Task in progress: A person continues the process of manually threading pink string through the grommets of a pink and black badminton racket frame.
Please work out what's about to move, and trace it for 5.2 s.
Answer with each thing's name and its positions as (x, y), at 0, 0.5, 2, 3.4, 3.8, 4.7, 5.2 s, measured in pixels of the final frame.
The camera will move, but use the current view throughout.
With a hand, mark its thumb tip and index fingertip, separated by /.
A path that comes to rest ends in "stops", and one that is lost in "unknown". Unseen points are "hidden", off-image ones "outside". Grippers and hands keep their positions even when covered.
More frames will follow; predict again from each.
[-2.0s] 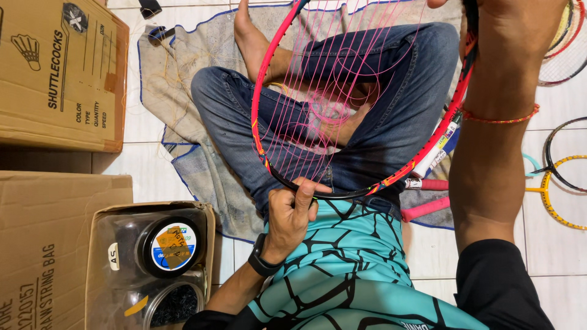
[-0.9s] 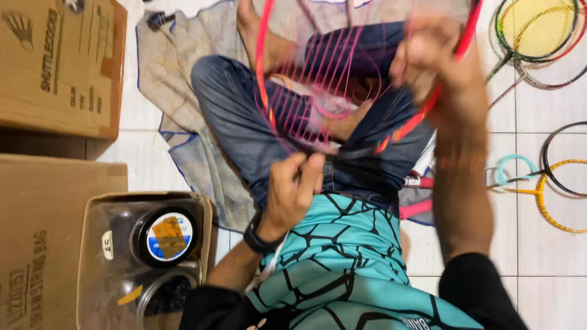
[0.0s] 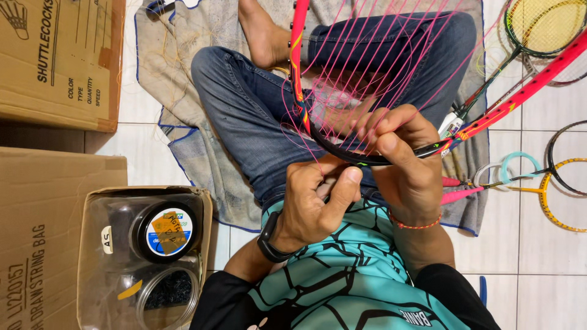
pink and black badminton racket: (399, 82) (399, 83) (377, 71) (375, 72) (377, 76) (386, 104) (389, 101)
pink racket string: (358, 82) (358, 83) (329, 78) (326, 78) (338, 77) (366, 93) (367, 90)
left hand: (360, 173)/(360, 197) (357, 174)/(358, 196) (325, 144)/(343, 144) (324, 149)/(338, 138) (338, 160)/(337, 133) (319, 213)/(330, 207) (321, 213)/(331, 209)
right hand: (384, 146)/(383, 136) (378, 154)/(376, 144) (337, 180)/(341, 178) (343, 169)/(341, 163) (354, 151)/(349, 145) (467, 66)/(472, 59) (477, 61)/(481, 30)

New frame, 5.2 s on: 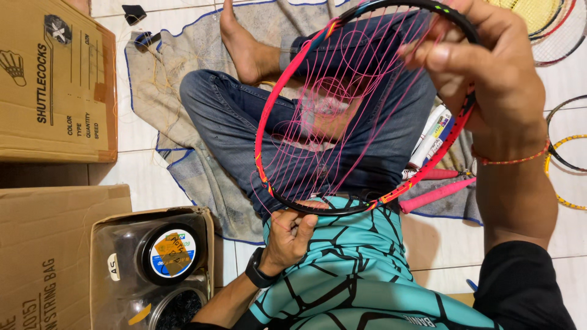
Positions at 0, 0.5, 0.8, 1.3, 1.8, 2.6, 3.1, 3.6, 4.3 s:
pink and black badminton racket: (362, 108) (354, 107) (359, 108) (354, 109) (348, 108) (345, 108) (349, 109) (348, 109) (327, 97)
pink racket string: (338, 101) (332, 99) (335, 100) (332, 102) (327, 101) (321, 103) (325, 103) (324, 104) (319, 98)
left hand: (313, 222)/(325, 217) (303, 221)/(318, 213) (308, 222)/(322, 213) (308, 222)/(322, 213) (306, 224)/(312, 224) (301, 225)/(316, 217) (303, 225)/(317, 218) (302, 226)/(317, 217) (295, 205)/(312, 201)
right hand: (433, 64)/(434, 34) outside (477, 18)/(469, 20) (454, 39)/(462, 24) (446, 45)/(458, 27) outside/(496, 4) outside outside/(495, 4) (393, 69)/(444, 39)

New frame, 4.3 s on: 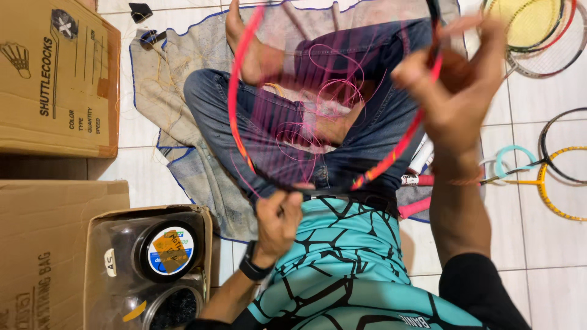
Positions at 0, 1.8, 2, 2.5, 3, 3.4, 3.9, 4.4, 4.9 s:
pink and black badminton racket: (332, 96) (343, 82) (343, 79) (301, 76) (329, 87) (334, 89) (335, 89) (331, 89) (319, 84)
pink racket string: (326, 96) (331, 84) (327, 84) (304, 78) (313, 84) stops
left hand: (297, 203)/(314, 200) (321, 171)/(309, 190) (320, 168)/(305, 189) (298, 136)/(306, 148) (326, 162)/(309, 187) (329, 164)/(318, 183) (331, 164)/(329, 170) (331, 162)/(330, 161) (322, 165)/(316, 186)
right hand: (400, 69)/(451, 41) outside/(439, 22) outside/(461, 13) (339, 196)/(332, 195) (348, 126)/(350, 122) (349, 124)/(353, 122) (350, 124)/(354, 123) (336, 140)/(333, 135) (384, 193)/(370, 199)

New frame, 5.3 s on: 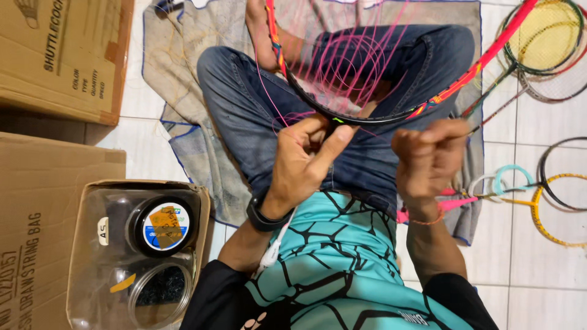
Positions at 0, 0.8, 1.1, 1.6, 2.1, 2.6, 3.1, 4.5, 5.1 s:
pink and black badminton racket: (376, 66) (378, 66) (324, 64) (288, 60) (201, 56) (350, 64) (181, 58) (359, 63) (356, 63)
pink racket string: (349, 66) (344, 69) (347, 71) (378, 82) (333, 98) (322, 70) (331, 101) (333, 68) (331, 64)
left hand: (350, 137)/(333, 160) (349, 136)/(342, 149) (324, 128)/(323, 136) (298, 115)/(300, 127) (256, 110)/(242, 112) (345, 131)/(337, 140) (253, 117)/(248, 136) (350, 133)/(343, 144) (347, 131)/(327, 154)
right hand: (422, 146)/(433, 144) (412, 190)/(384, 192) (408, 155)/(392, 161) (473, 110)/(469, 120) (467, 122)/(469, 136) (356, 134)/(348, 140) (477, 127)/(449, 135) (358, 138)/(361, 162) (360, 138)/(347, 138)

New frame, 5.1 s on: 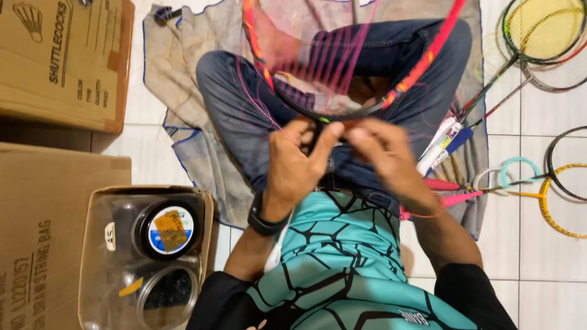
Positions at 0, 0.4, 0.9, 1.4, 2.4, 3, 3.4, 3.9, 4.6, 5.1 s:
pink and black badminton racket: (344, 64) (246, 58) (386, 65) (401, 51) (410, 68) (439, 72) (455, 80) (441, 94) (434, 92) (504, 94)
pink racket string: (321, 66) (266, 71) (386, 56) (376, 49) (391, 72) (396, 65) (412, 74) (414, 79) (400, 77) (413, 72)
left hand: (338, 132)/(319, 157) (272, 114)/(275, 123) (327, 139)/(340, 135) (358, 124)/(373, 106) (321, 145)/(332, 153) (202, 120)/(170, 103) (257, 107)/(240, 98) (299, 1)/(294, 20) (303, 1)/(303, 0) (199, 57)/(210, 48)
right hand: (354, 138)/(341, 139) (458, 124)/(473, 134) (428, 95)/(392, 112) (398, 109)/(384, 132) (449, 87)/(417, 114) (485, 100)/(452, 126) (488, 112)/(462, 139) (460, 138)/(435, 168) (449, 142)/(426, 168) (543, 139)/(505, 163)

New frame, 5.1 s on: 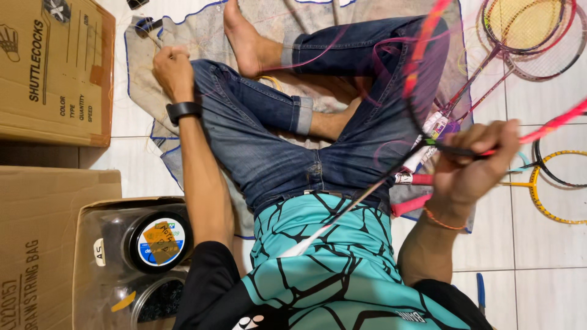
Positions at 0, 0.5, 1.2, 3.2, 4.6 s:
pink and black badminton racket: (477, 87) (493, 95) (369, 101) (385, 101) (372, 67)
pink racket string: (394, 69) (415, 71) (352, 106) hidden (355, 59)
left hand: (180, 66)/(191, 57) (160, 74)/(164, 67) (307, 88)/(319, 90) unknown
right hand: (517, 130)/(483, 155) (544, 134)/(503, 154) (375, 167)/(360, 198) (374, 171)/(360, 200) (360, 151)/(356, 171)

